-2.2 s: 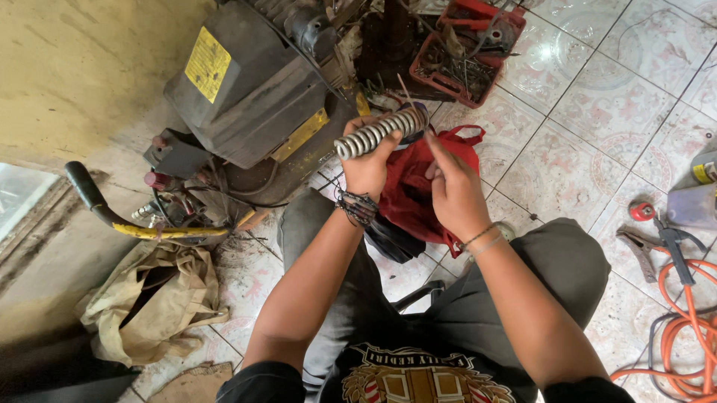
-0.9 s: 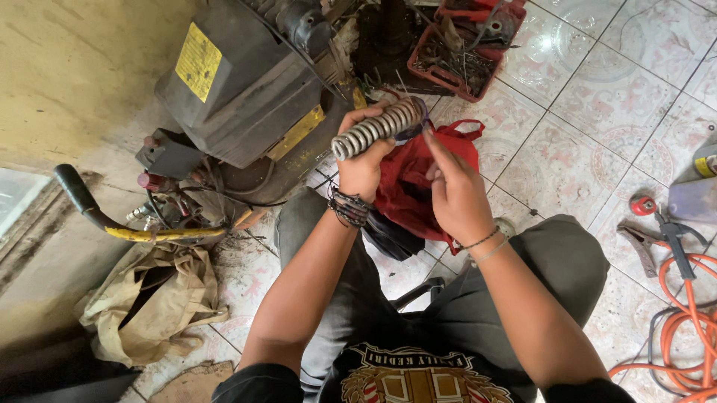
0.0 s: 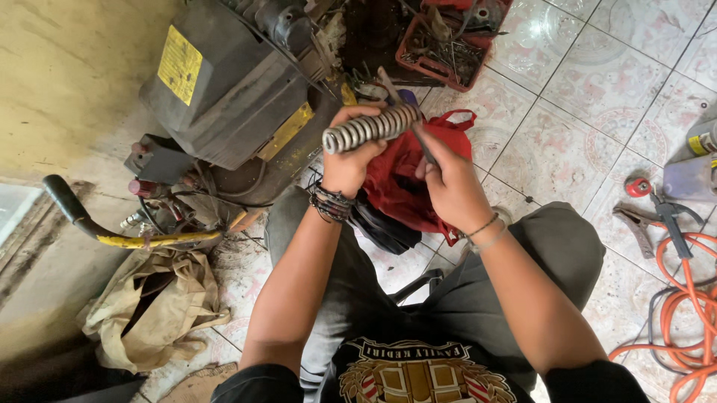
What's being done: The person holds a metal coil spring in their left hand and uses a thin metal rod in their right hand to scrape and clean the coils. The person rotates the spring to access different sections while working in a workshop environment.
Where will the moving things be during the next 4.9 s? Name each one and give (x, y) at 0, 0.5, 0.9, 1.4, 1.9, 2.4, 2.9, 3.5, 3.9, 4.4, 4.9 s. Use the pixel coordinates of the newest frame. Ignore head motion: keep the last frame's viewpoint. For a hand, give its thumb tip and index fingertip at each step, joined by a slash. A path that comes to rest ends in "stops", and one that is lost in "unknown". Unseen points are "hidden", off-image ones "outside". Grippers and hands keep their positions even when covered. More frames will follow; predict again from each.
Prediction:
silver metal coil spring: (371, 128) (350, 118) (354, 124) (365, 126) (368, 130) (354, 127) (378, 135) (394, 140) (384, 143) (370, 136) (356, 134)
thin metal hacksaw blade: (412, 124) (404, 129) (397, 125) (430, 116) (420, 117) (425, 128) (441, 123) (461, 107) (443, 114) (434, 118) (411, 122)
left hand: (388, 141)/(381, 112) (364, 117)/(352, 108) (364, 110)/(355, 115) (380, 121)/(363, 126) (375, 121)/(361, 133) (361, 115)/(353, 122) (385, 124)/(373, 114) (412, 143)/(408, 133) (407, 141)/(389, 135) (390, 128)/(375, 116) (378, 127)/(360, 114)
right hand: (430, 168)/(412, 129) (430, 177)/(410, 141) (418, 172)/(401, 131) (436, 157)/(434, 114) (445, 161)/(426, 119) (439, 168)/(423, 126) (431, 146)/(449, 107) (455, 143)/(471, 104) (447, 149)/(448, 104) (444, 154)/(440, 112) (431, 159)/(413, 126)

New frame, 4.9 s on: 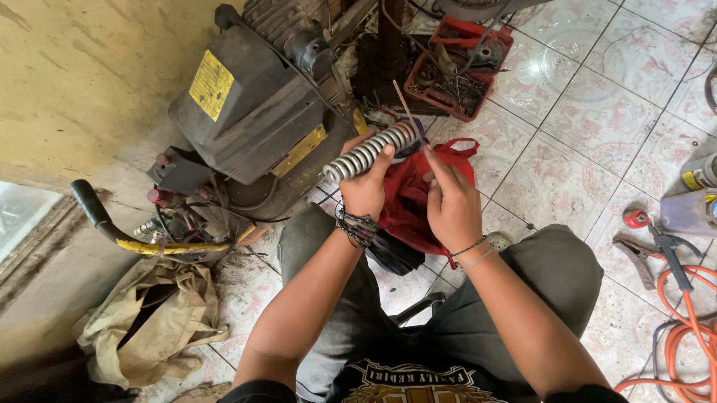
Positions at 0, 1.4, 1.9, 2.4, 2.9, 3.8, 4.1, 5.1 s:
thin metal hacksaw blade: (422, 143) (411, 129) (406, 136) (407, 129) (407, 140) (416, 151) stops
left hand: (392, 146)/(374, 135) (396, 144)/(374, 131) (389, 139)/(366, 130) (386, 139)/(364, 133) (377, 139)/(361, 134) (378, 145)/(366, 144) (393, 155)/(377, 149) (395, 152)/(384, 142)
right hand: (440, 179)/(424, 147) (417, 171)/(414, 132) (414, 178)/(410, 140) (416, 171)/(411, 133) (419, 180)/(411, 147) (443, 189)/(421, 161) stops

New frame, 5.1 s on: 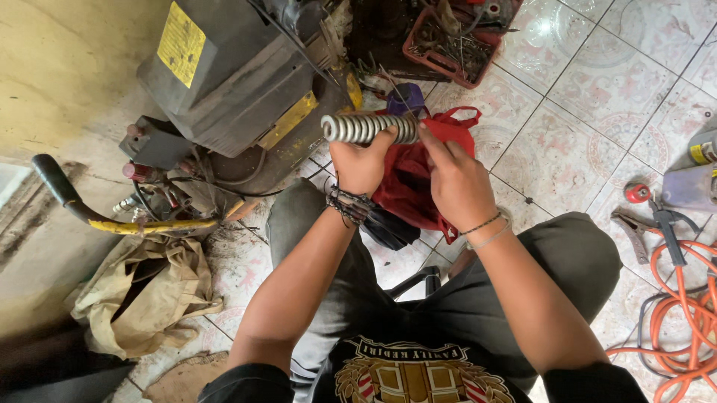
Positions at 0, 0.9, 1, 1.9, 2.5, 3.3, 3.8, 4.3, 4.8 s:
thin metal hacksaw blade: (416, 121) (414, 117) (416, 125) (421, 117) (424, 129) (428, 128) (424, 127) (424, 136) (420, 128)
left hand: (390, 123)/(378, 113) (388, 126)/(375, 112) (379, 124)/(369, 112) (397, 127)/(386, 112) (385, 124)/(374, 110) (383, 121)/(371, 110) (392, 126)/(379, 113) (372, 116)/(355, 110) (386, 126)/(372, 116)
right hand: (443, 166)/(420, 128) (440, 166)/(418, 126) (444, 172)/(420, 137) (441, 167)/(423, 126) (452, 177)/(428, 138) (451, 172)/(431, 135) (447, 172)/(427, 135) (448, 177)/(427, 143) (444, 171)/(422, 138)

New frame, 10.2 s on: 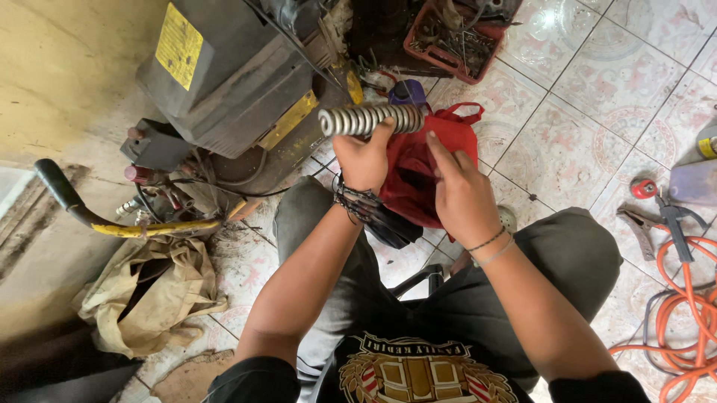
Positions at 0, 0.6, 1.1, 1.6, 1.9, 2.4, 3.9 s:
silver metal coil spring: (371, 120) (375, 124) (371, 126) (368, 122) (376, 127) (388, 129) (379, 131)
left hand: (390, 120)/(380, 109) (393, 122)/(378, 106) (390, 127)/(377, 113) (386, 122)/(373, 111) (395, 127)/(384, 110) (403, 132)/(392, 110) (394, 132)/(379, 116)

